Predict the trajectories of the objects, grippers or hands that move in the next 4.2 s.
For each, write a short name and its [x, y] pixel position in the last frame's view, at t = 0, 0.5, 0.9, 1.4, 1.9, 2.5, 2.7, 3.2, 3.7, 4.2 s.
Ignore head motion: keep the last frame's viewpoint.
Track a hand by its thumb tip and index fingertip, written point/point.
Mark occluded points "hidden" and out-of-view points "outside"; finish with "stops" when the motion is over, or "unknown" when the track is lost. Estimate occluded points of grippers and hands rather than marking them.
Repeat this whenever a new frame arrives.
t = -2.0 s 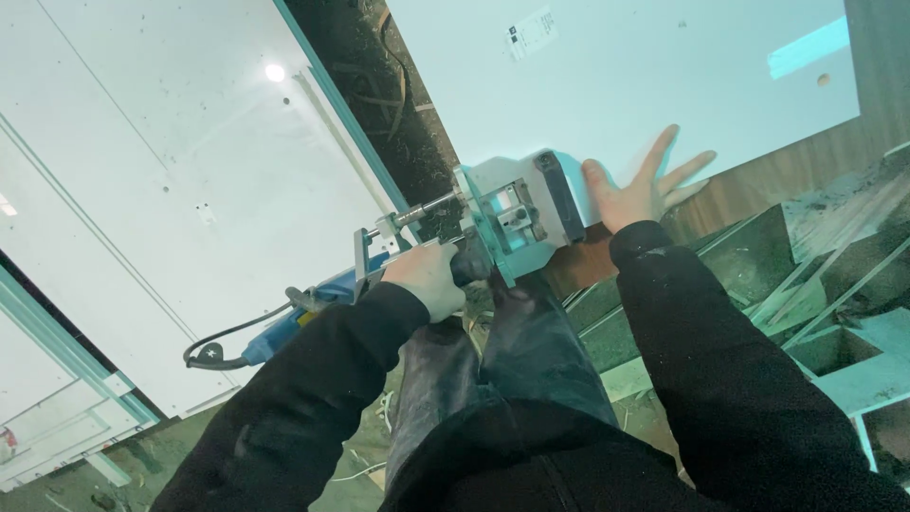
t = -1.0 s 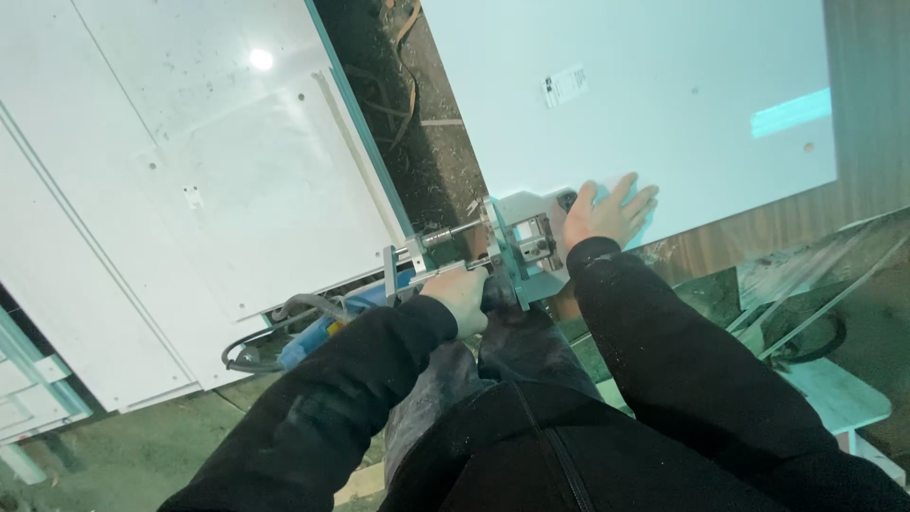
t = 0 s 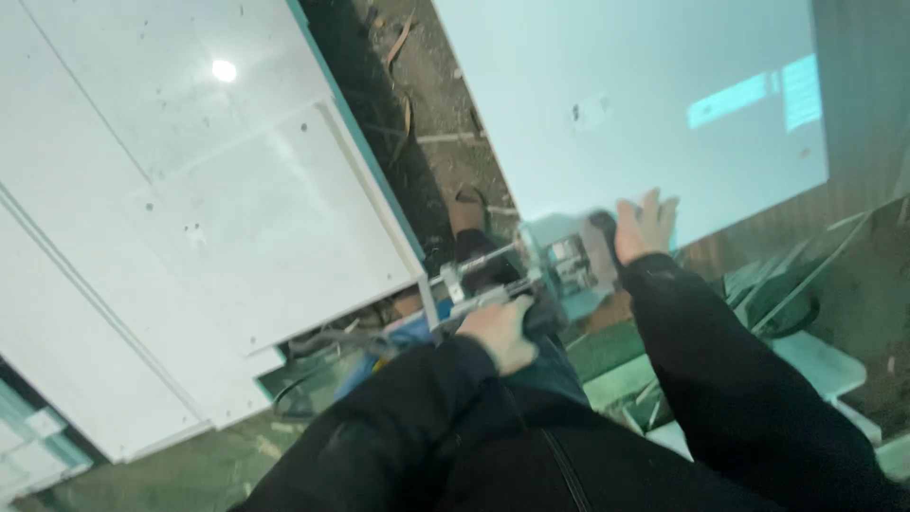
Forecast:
blue handheld side-hole drilling machine: [491, 296] [420, 208] [426, 171] [424, 147] [425, 136] [428, 126] [432, 126] [432, 136] [435, 133] [377, 252]
left hand: [533, 357]/[532, 322] [433, 222]/[414, 213] [440, 198]/[440, 189] [445, 164]/[444, 159] [442, 147]/[441, 147] [451, 135]/[443, 140] [451, 137]/[447, 141] [442, 138]/[445, 126] [453, 141]/[449, 123] [392, 277]/[388, 248]
right hand: [634, 224]/[643, 208] [601, 188]/[629, 151] [609, 265]/[638, 228] [606, 274]/[636, 234] [605, 275]/[636, 234] [606, 268]/[622, 215] [606, 135]/[616, 114] [559, 4]/outside [561, 9]/outside [532, 80]/[563, 26]

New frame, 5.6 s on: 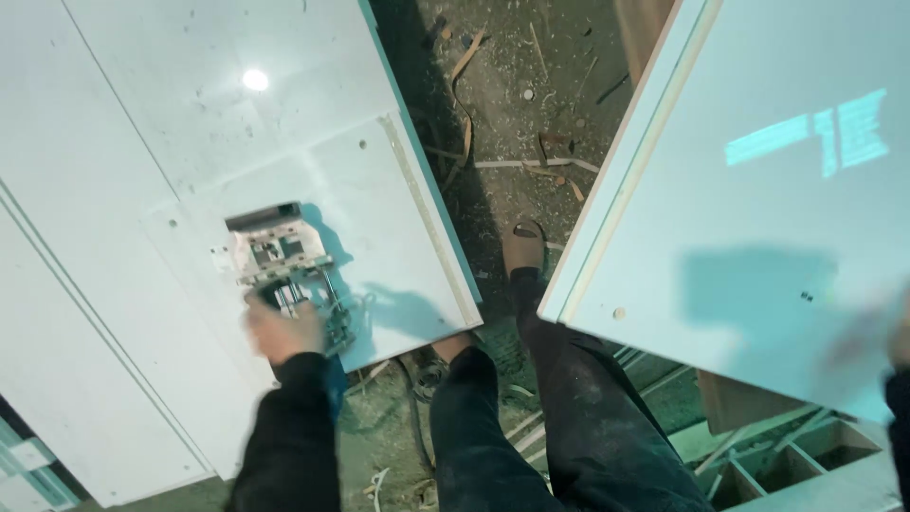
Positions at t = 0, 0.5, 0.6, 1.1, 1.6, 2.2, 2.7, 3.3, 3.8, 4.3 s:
blue handheld side-hole drilling machine: [291, 299] [262, 268] stops
white panel with a groove: [768, 192] [839, 136] [817, 164] [420, 287] [139, 133] [145, 31] [191, 57] [202, 71] stops
left hand: [313, 303]/[264, 299] [570, 234]/[543, 274] [534, 247]/[512, 290] [199, 460]/[235, 492] [71, 304]/[122, 338] [70, 178]/[61, 188] [128, 202]/[119, 205] [141, 221]/[143, 225] stops

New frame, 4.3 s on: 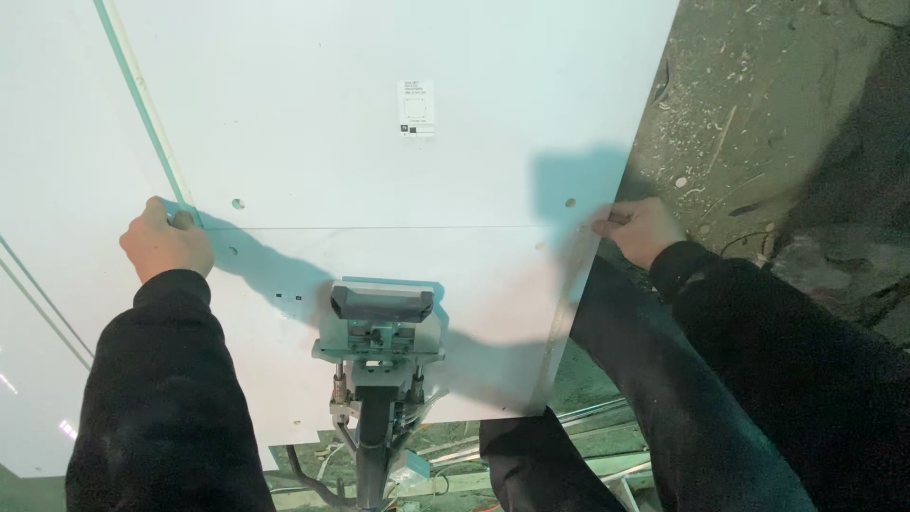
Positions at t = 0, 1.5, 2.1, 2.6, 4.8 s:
white panel with a groove: [395, 85] [417, 21] stops
left hand: [173, 217]/[174, 231] [887, 438]/[862, 363] outside outside unknown
right hand: [595, 225]/[590, 218] outside outside outside outside

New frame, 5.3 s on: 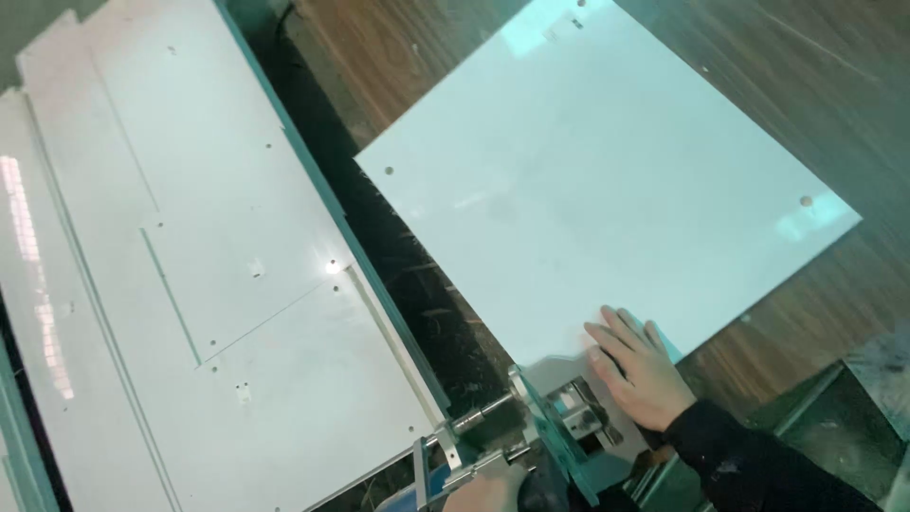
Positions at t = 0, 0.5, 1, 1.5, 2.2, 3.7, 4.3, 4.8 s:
blue handheld side-hole drilling machine: hidden hidden [511, 485] [489, 443] [476, 409] [447, 405] [437, 389] [442, 388]
right hand: [590, 351]/[584, 325] [586, 345]/[574, 322] [596, 346]/[591, 317] [575, 305]/[569, 286] [563, 279]/[562, 258] [565, 284]/[559, 253] stops

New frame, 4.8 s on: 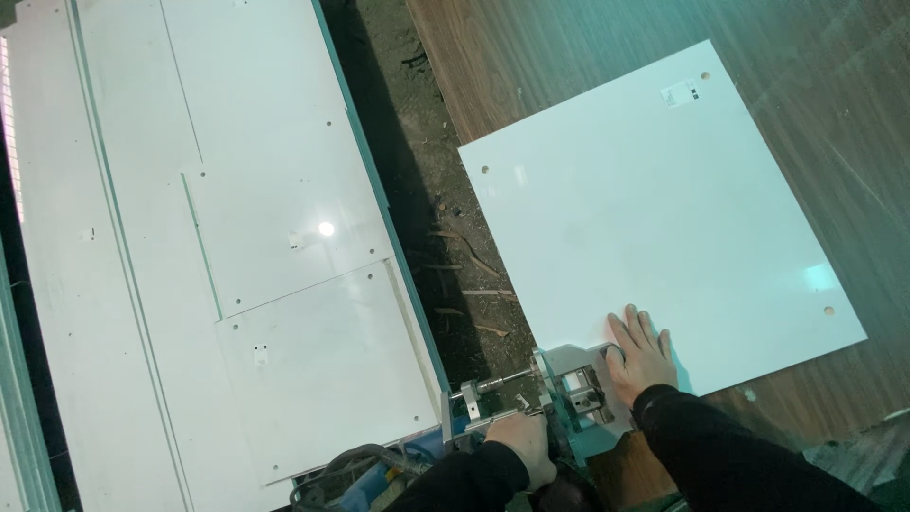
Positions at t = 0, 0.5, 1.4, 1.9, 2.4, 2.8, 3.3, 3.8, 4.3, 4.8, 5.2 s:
blue handheld side-hole drilling machine: [512, 424] [514, 431] [524, 441] [522, 439] [512, 444] [456, 398] [434, 310] [422, 240] [435, 236] stops
left hand: [551, 471]/[538, 445] [557, 470]/[543, 454] [564, 483]/[547, 467] [567, 485]/[548, 460] [555, 472]/[543, 471] [486, 430]/[476, 429] [468, 330]/[442, 324] [451, 258]/[440, 255] [454, 255]/[447, 253] [465, 252]/[449, 264] [466, 253]/[453, 261]
right hand: [612, 348]/[613, 317] [615, 350]/[612, 321] [612, 350]/[610, 320] [617, 351]/[612, 319] [614, 339]/[611, 317] [619, 391]/[620, 349] [627, 435]/[627, 394] [630, 445]/[629, 399] [615, 388]/[619, 362] [569, 248]/[585, 230] [536, 168]/[564, 171]

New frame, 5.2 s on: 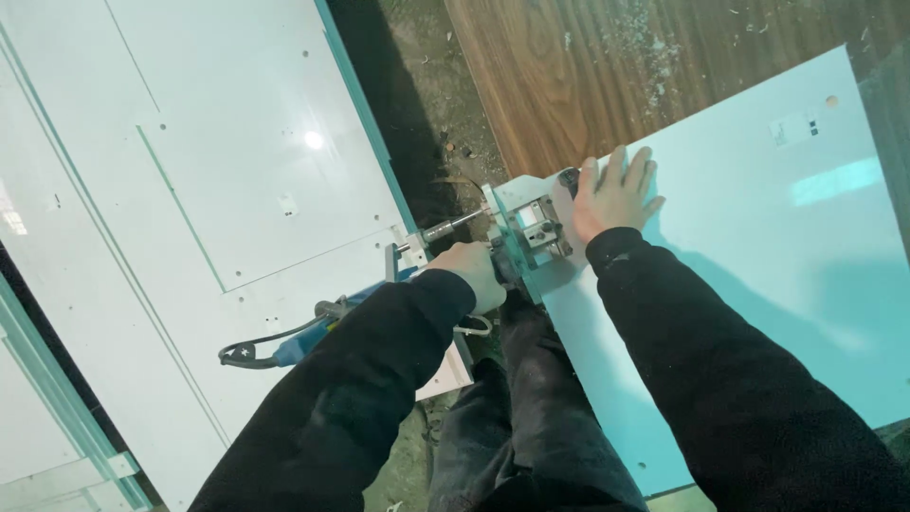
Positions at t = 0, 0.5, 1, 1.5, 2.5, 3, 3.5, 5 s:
blue handheld side-hole drilling machine: [466, 265] [465, 258] [466, 261] [410, 322] [343, 429] [364, 417] [389, 362] [391, 394]
plain white panel with corner holes: [725, 273] [725, 273] [725, 273] [728, 283] [693, 299] [740, 258] [753, 223] [724, 226]
left hand: [505, 286]/[487, 287] [500, 286]/[485, 288] [505, 284]/[492, 284] [435, 353]/[434, 348] [355, 464]/[330, 450] [363, 476]/[364, 448] [383, 421]/[384, 404] [388, 452]/[384, 432]
right hand: [589, 157]/[620, 151] [593, 158]/[619, 155] [593, 158]/[622, 155] [566, 184]/[609, 163] [511, 363]/[500, 314] [634, 224]/[689, 212] [596, 209]/[651, 170] [487, 221]/[520, 185]

